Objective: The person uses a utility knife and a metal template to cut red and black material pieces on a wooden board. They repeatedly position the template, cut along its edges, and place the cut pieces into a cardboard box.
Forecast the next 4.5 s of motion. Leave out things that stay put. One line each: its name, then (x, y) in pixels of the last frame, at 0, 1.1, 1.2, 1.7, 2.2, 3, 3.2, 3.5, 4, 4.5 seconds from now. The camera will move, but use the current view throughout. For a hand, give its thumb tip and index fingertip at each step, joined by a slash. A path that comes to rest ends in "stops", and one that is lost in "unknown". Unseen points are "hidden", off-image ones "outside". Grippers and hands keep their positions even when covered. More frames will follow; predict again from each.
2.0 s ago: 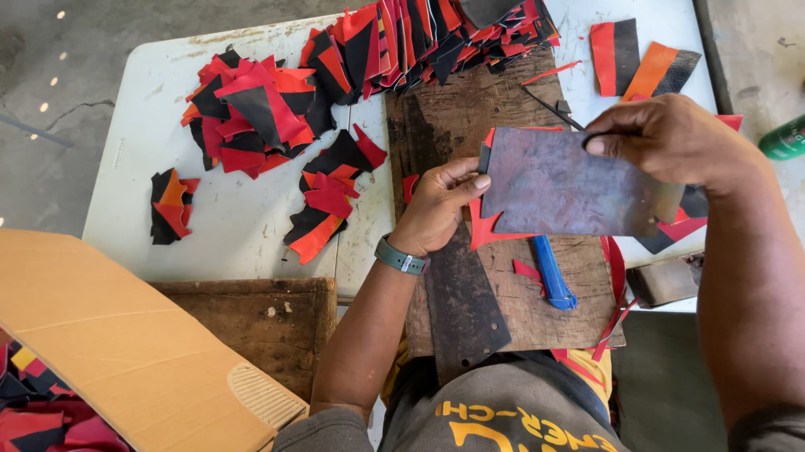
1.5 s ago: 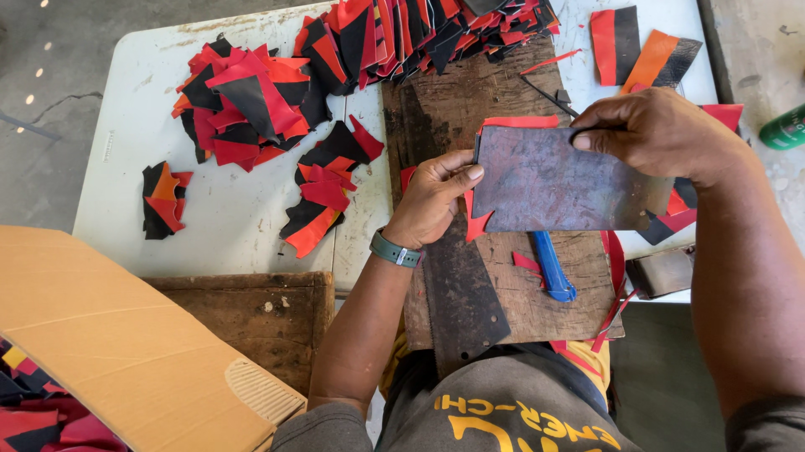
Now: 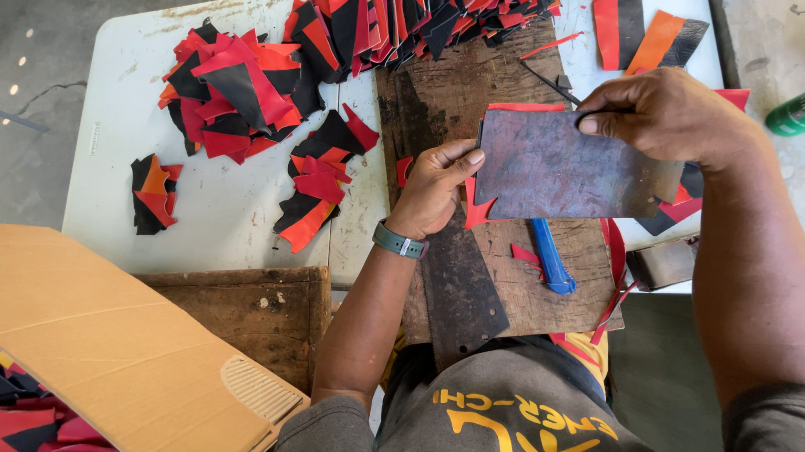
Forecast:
rectangular metal template: (576, 164) (612, 136) stops
red and black striped material piece: (477, 201) (420, 180) (420, 182) (419, 184) (385, 140) (444, 143) (456, 158) (468, 141) (484, 158) (479, 153)
tapered metal saw blade: (453, 257) (453, 257) (453, 257) (441, 243) (523, 240) (495, 248) (467, 244) (459, 238) (476, 237) (477, 226)
left hand: (476, 157)/(488, 144) (409, 177)/(412, 170) (407, 179)/(409, 170) (403, 179)/(397, 168) (370, 136)/(361, 124) (449, 151)/(431, 148) (433, 151)/(423, 143) (437, 146)/(429, 111) (437, 159)/(433, 141) (466, 187)/(455, 141)
right hand: (589, 129)/(586, 114) (518, 333)/(510, 308) (513, 336)/(506, 310) (507, 333)/(499, 318) (607, 301)/(594, 293) (551, 322)/(543, 307) (509, 323)/(514, 286) (498, 318)/(504, 282) (519, 318)/(523, 284) (524, 307)/(526, 267)

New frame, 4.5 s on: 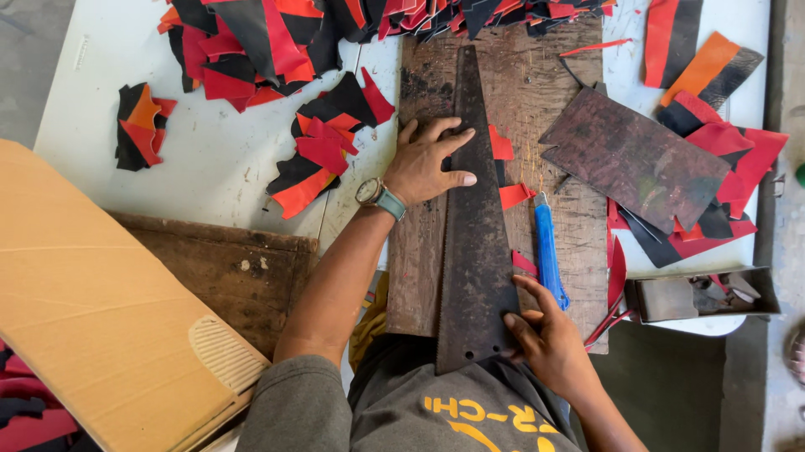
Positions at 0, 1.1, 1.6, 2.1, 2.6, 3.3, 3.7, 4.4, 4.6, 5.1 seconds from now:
blue utility knife: (547, 251) (593, 242) (599, 258) (533, 185) (510, 164) (520, 270) (521, 163) (525, 238) (525, 269) (521, 161)
left hand: (472, 183)/(470, 132) (483, 186)/(471, 132) (480, 186)/(472, 130) (479, 197)/(470, 122) stops
right hand: (508, 318)/(517, 277) (581, 262)/(581, 224) (579, 251)/(594, 230) (523, 147)/(536, 155) (499, 140)/(521, 147) (515, 244)/(535, 247) (513, 136)/(531, 142) (508, 206)/(534, 221) (511, 238)/(533, 247) (503, 134)/(521, 141)

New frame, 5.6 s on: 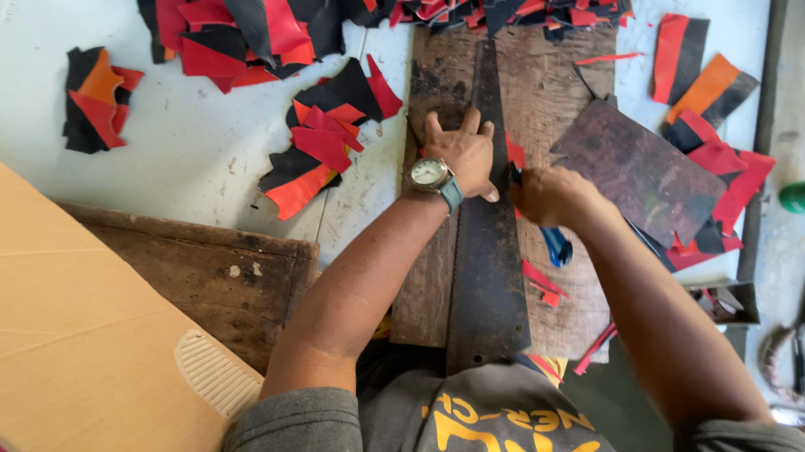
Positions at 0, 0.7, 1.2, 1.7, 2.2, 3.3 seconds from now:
rectangular metal template: (639, 173) (639, 173) (639, 173) (639, 173) (639, 173) (616, 170)
red and black striped material piece: (514, 153) (514, 153) (514, 153) (511, 155) (453, 145) (502, 144)
blue utility knife: (543, 223) (543, 180) (533, 191) (563, 281) (541, 243) (544, 277)
left hand: (493, 205)/(484, 123) (490, 202)/(486, 121) (493, 201)/(485, 121) (471, 142)/(448, 112) (435, 101)/(427, 101) (472, 121)/(484, 122)
right hand: (512, 185)/(529, 194) (523, 147)/(536, 153) (508, 164)/(525, 168) (548, 264)/(564, 265) (533, 248)/(560, 242) (598, 234)/(642, 133)

